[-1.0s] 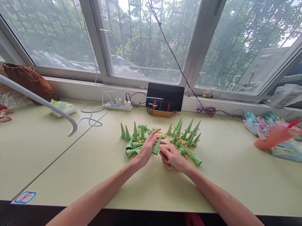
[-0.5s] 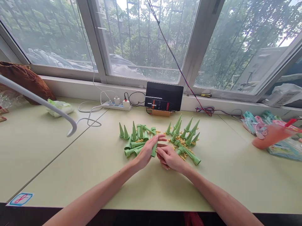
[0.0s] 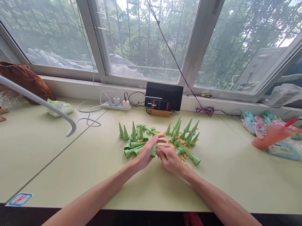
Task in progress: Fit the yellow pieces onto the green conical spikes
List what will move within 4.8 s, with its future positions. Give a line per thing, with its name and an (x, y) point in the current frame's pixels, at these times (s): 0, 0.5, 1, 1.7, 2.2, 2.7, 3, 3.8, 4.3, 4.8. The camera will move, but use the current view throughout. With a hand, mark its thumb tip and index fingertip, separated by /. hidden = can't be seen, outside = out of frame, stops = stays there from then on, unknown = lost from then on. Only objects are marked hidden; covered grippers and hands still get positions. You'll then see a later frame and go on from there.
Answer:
green conical spike: (154, 150) (154, 153) (155, 153) (155, 154) (155, 153) (155, 152) (155, 153) (155, 150) (157, 145) (160, 141)
left hand: (159, 136)/(165, 136) (159, 139)/(166, 137) (159, 138)/(166, 138) (159, 138)/(165, 137) (160, 140)/(167, 139) (158, 137)/(165, 138) (158, 137)/(165, 137) (157, 136)/(164, 134) (157, 135)/(160, 130) (161, 138)/(167, 142)

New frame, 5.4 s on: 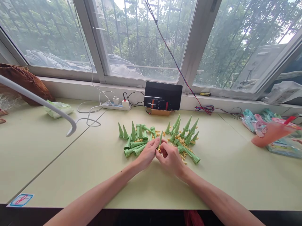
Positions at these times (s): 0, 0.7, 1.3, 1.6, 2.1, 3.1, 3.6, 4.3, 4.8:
yellow plastic valve body: (159, 150) (159, 151) (159, 150) (159, 150) (159, 150) (159, 144) (163, 146) (161, 144) (161, 144)
left hand: (161, 138)/(168, 143) (162, 139)/(168, 144) (161, 139)/(167, 143) (160, 138)/(166, 143) (162, 139)/(167, 144) (160, 137)/(159, 142) (164, 143)/(165, 144) (160, 143)/(159, 141) (160, 145)/(165, 144)
right hand: (157, 151)/(163, 155) (158, 152)/(163, 156) (158, 152)/(163, 156) (157, 151)/(164, 156) (158, 152)/(164, 157) (160, 145)/(162, 145) (169, 139)/(169, 139) (169, 139)/(168, 140) (168, 137)/(170, 146)

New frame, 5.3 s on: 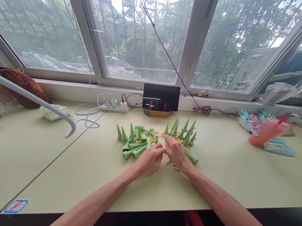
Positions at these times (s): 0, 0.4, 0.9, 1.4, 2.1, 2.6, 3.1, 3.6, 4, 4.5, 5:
yellow plastic screw pin: hidden hidden hidden hidden hidden (163, 136) (164, 136) (164, 138) (163, 141) (163, 143) (162, 144)
left hand: (160, 153)/(167, 157) (161, 154)/(165, 159) (161, 157)/(165, 162) (161, 158)/(165, 162) (161, 158)/(166, 162) (161, 159)/(167, 163) (160, 158)/(166, 163) (168, 158)/(165, 163) (161, 147)/(162, 147) (160, 145)/(161, 142) (160, 147)/(163, 144)

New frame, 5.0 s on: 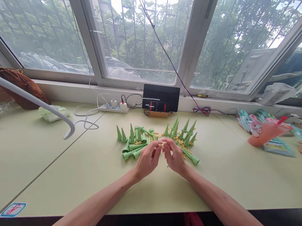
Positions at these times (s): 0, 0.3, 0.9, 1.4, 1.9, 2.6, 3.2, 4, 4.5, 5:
yellow plastic valve body: (160, 146) (160, 146) (160, 146) (160, 146) (160, 146) hidden hidden (160, 146) (161, 147) (164, 151)
yellow plastic screw pin: (162, 145) (163, 142) (163, 143) (162, 142) (163, 142) (159, 142) (161, 143) (165, 138) stops
left hand: (160, 148)/(163, 145) (158, 146)/(160, 144) (156, 144)/(158, 142) (156, 144)/(157, 142) (156, 144)/(157, 142) (156, 144)/(158, 142) (156, 143)/(157, 142) (158, 145)/(157, 143) (159, 147)/(159, 145) (161, 151)/(159, 154)
right hand: (165, 145)/(161, 143) (165, 143)/(163, 144) (164, 143)/(171, 153) (164, 141)/(169, 152) (165, 142)/(163, 146) (161, 145)/(159, 143) (162, 144)/(162, 145) (167, 140)/(167, 141) stops

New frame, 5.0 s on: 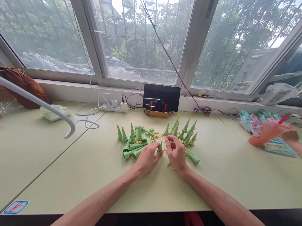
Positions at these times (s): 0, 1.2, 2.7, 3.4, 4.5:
green conical spike: (160, 147) (153, 138) (154, 138) stops
yellow plastic valve body: (164, 150) (156, 143) (158, 144) stops
yellow plastic screw pin: (165, 137) (163, 141) (161, 143) stops
left hand: (161, 150)/(159, 153) (155, 135)/(151, 145) (158, 137)/(153, 146) (161, 139)/(156, 147) (162, 140)/(156, 148)
right hand: (167, 140)/(165, 139) (165, 141)/(164, 142) (161, 144)/(160, 145) (161, 143)/(160, 144) (162, 143)/(161, 149)

